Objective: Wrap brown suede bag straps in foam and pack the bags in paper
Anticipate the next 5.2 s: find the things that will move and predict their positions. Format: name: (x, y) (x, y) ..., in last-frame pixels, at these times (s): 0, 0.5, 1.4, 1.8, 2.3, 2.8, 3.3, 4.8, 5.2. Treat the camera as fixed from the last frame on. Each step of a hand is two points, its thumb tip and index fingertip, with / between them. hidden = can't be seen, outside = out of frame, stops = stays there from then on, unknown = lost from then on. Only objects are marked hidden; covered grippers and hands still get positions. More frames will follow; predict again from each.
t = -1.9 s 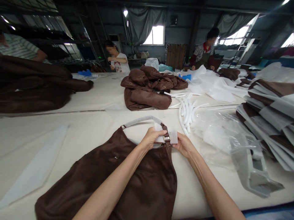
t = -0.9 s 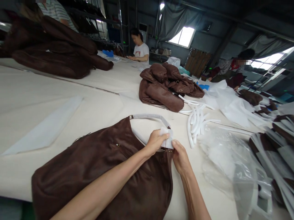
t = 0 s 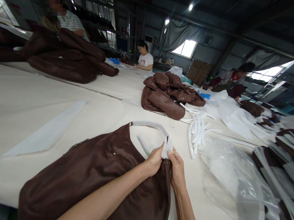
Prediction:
brown suede shoulder bag: (103, 180) (104, 181) (112, 178) (118, 176) (132, 165) (144, 157) (146, 146) (154, 160) (139, 158)
small white foam sheet: (167, 147) (167, 150) (166, 152) (169, 151) (173, 152) (189, 170) (179, 160) (181, 159) (183, 161)
left hand: (167, 141)/(174, 150) (169, 145)/(171, 152) (171, 145)/(171, 151) (173, 149)/(172, 154) (178, 155)/(176, 155) (192, 171)/(187, 176) (184, 162)/(177, 166) (186, 165)/(178, 165) (186, 165)/(180, 168)
right hand: (169, 152)/(166, 150) (165, 153)/(165, 155) (170, 147)/(172, 152) (172, 145)/(173, 150) (177, 150)/(175, 154) (197, 168)/(190, 171) (216, 183)/(211, 184) outside outside

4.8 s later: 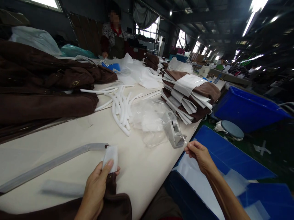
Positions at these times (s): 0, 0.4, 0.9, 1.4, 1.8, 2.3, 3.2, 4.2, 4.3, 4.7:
brown suede shoulder bag: (60, 212) outside outside outside outside outside outside outside outside outside
small white foam sheet: (111, 158) (112, 159) (111, 164) (112, 164) (110, 163) (109, 166) (115, 163) (119, 156) (125, 154) (125, 154)
piece of clear tape: (185, 141) (181, 158) (111, 166) hidden hidden hidden hidden hidden hidden hidden
left hand: (114, 160)/(113, 164) (113, 162)/(114, 166) (109, 164)/(114, 168) (102, 166)/(113, 171) (104, 167)/(112, 173) (100, 167)/(113, 168) (109, 164)/(115, 155) (46, 189)/(55, 179) (5, 196)/(17, 183) outside
right hand: (187, 142)/(188, 146) (179, 155)/(183, 161) (111, 167)/(121, 168) (110, 168)/(122, 168) (113, 171)/(119, 173) (108, 170)/(112, 175) (113, 168)/(112, 178) (119, 153)/(127, 160) (120, 151)/(126, 153) (58, 180)/(60, 168)

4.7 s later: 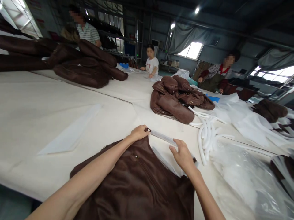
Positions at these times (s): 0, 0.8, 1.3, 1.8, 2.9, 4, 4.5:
brown suede shoulder bag: (133, 188) (133, 187) (156, 173) (164, 176) (144, 183) (135, 180) (136, 179)
small white foam sheet: hidden hidden hidden hidden outside (170, 147) (169, 145)
left hand: (149, 133)/(148, 132) (167, 141)/(161, 145) (176, 144)/(170, 147) (174, 151)/(167, 155) (174, 148)/(168, 151) (171, 145)/(167, 145) (169, 141)/(168, 145)
right hand: (171, 146)/(172, 141) (179, 136)/(174, 133) (169, 197)/(169, 184) (255, 214)/(247, 203) outside/(251, 219) (173, 145)/(175, 145) (172, 145)/(172, 144)

